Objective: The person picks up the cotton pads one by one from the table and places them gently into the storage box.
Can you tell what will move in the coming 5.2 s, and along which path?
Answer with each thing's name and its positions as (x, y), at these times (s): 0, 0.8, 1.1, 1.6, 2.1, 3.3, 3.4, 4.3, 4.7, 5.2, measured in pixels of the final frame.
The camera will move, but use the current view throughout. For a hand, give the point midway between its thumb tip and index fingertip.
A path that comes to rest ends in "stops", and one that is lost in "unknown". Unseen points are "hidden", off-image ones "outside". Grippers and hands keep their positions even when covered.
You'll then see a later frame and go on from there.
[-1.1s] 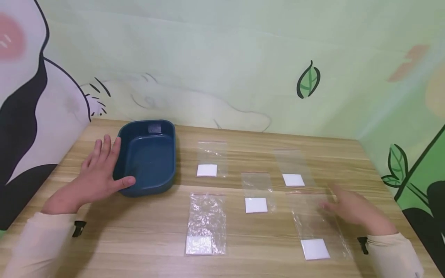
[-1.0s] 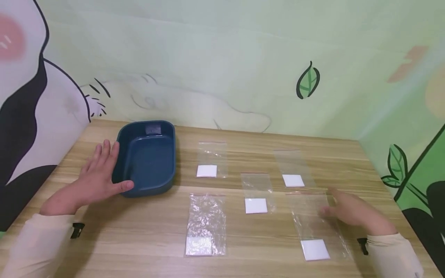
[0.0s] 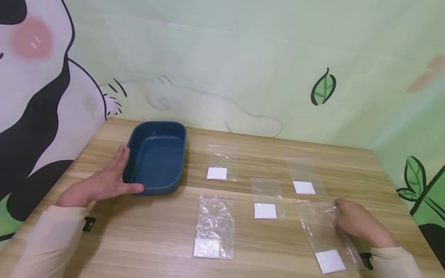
large clear zip bag with cotton pad: (328, 234) (326, 215) (319, 215) (320, 204) (323, 184) (286, 177) (285, 177) (274, 174) (266, 169) (254, 162)
right hand: (323, 205) (319, 193) (314, 198) (312, 191) (319, 174) (296, 163) (295, 163) (280, 164) (274, 160) (263, 155)

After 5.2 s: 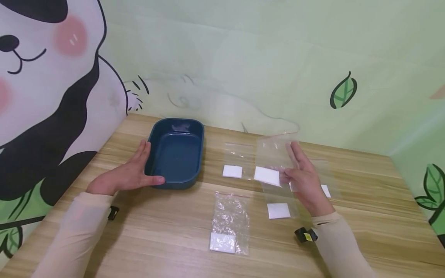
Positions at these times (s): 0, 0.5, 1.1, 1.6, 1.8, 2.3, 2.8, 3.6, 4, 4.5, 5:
large clear zip bag with cotton pad: (276, 161) (260, 154) (248, 159) (247, 158) (241, 154) (206, 145) (182, 142) (172, 150) (173, 155) stops
right hand: (281, 155) (267, 150) (256, 150) (257, 148) (250, 145) (218, 136) (197, 134) (183, 140) (182, 145) (185, 144) (188, 141)

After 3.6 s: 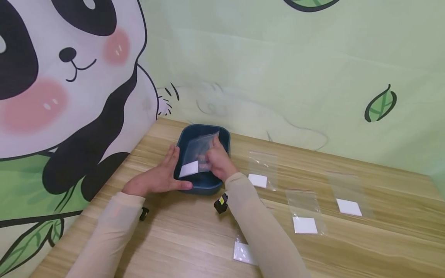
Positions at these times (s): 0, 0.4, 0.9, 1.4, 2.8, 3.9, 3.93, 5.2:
right hand: (209, 145) (207, 150) (210, 149) (212, 147) (220, 136) (310, 167) (313, 168) (354, 198)

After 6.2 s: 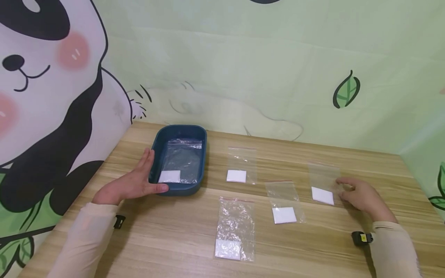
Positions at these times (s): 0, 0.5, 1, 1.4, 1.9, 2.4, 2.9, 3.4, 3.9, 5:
small clear zip bag with cotton pad: (325, 185) (327, 187) (331, 185) (330, 184) (329, 182) (329, 181) (330, 180) (329, 174) (323, 172) (301, 163)
right hand: (328, 183) (328, 186) (330, 175) (323, 178) (322, 178) (323, 179) (325, 176) (328, 172) (322, 170) (303, 160)

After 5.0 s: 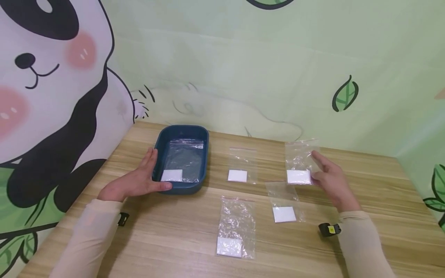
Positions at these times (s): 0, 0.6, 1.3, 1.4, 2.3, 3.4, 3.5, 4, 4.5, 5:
small clear zip bag with cotton pad: (302, 162) (284, 155) (262, 147) (259, 146) (232, 144) (204, 144) (202, 145) (190, 149) (181, 152) (177, 160)
right hand: (303, 160) (285, 153) (264, 146) (261, 145) (235, 143) (210, 143) (208, 143) (196, 147) (187, 151) (182, 154)

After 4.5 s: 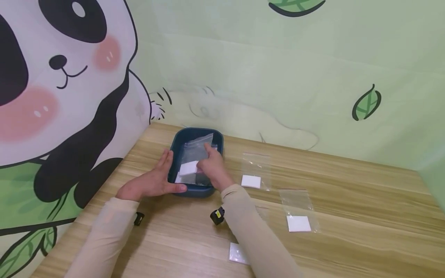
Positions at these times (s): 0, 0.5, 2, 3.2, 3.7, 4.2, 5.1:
small clear zip bag with cotton pad: (196, 154) (192, 162) (192, 165) stops
right hand: (201, 153) (197, 157) (198, 151) (243, 148) (271, 159) (302, 171) (303, 189)

